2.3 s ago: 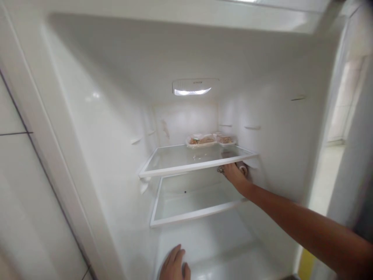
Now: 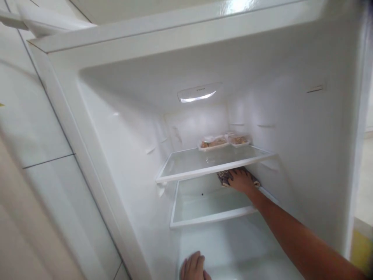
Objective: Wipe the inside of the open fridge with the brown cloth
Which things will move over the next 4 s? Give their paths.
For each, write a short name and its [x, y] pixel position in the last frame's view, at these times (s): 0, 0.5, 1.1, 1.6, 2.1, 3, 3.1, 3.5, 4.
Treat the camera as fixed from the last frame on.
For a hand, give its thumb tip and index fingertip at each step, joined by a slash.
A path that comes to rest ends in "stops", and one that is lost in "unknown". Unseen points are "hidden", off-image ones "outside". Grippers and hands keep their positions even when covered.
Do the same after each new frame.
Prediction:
brown patterned cloth: [236, 177] [201, 182] [204, 203] [241, 182] [197, 188] [218, 196] [220, 201] [226, 216] [216, 213]
right hand: [231, 179]/[231, 173] [195, 186]/[195, 180] [205, 215]/[199, 201] [238, 188]/[237, 180] [192, 195]/[194, 186] [228, 195]/[222, 197] [226, 192]/[216, 196] [235, 200]/[211, 198] [236, 208]/[219, 204]

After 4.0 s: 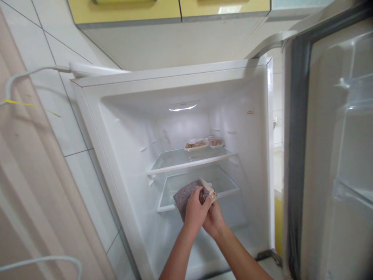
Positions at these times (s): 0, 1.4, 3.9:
brown patterned cloth: [192, 198] [195, 193] [160, 173]
left hand: [208, 196]/[203, 186] [194, 203]/[194, 186] [173, 185]/[173, 174]
right hand: [206, 193]/[196, 191] [204, 194]/[195, 192] [216, 204]/[210, 195]

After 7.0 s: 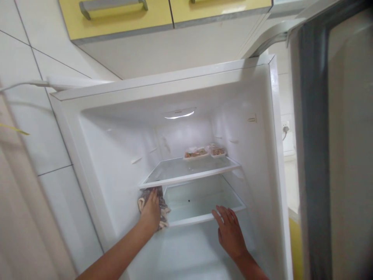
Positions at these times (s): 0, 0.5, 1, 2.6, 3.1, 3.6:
brown patterned cloth: [153, 205] [158, 195] [163, 186] [175, 191] [167, 185] hidden

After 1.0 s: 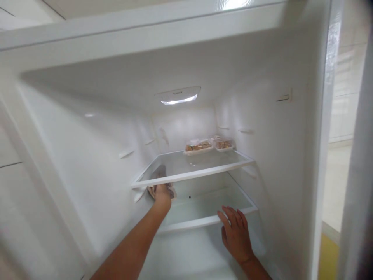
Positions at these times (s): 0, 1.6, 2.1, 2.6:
brown patterned cloth: [160, 182] [174, 188] [165, 182] hidden
left hand: [165, 182]/[165, 187] [181, 180]/[180, 182] [183, 168]/[178, 164] unknown

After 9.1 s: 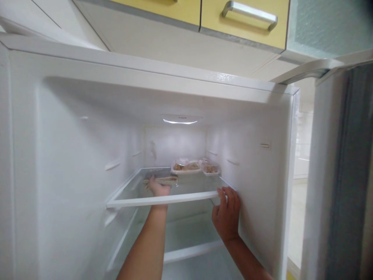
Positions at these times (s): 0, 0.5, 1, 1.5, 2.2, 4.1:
brown patterned cloth: [160, 180] [152, 185] [140, 192] [205, 200] [162, 216] [172, 267]
right hand: [222, 205]/[217, 190] [222, 207]/[217, 190] [220, 207]/[216, 190] [227, 208]/[223, 187] [226, 213]/[219, 188] [209, 234]/[206, 216]

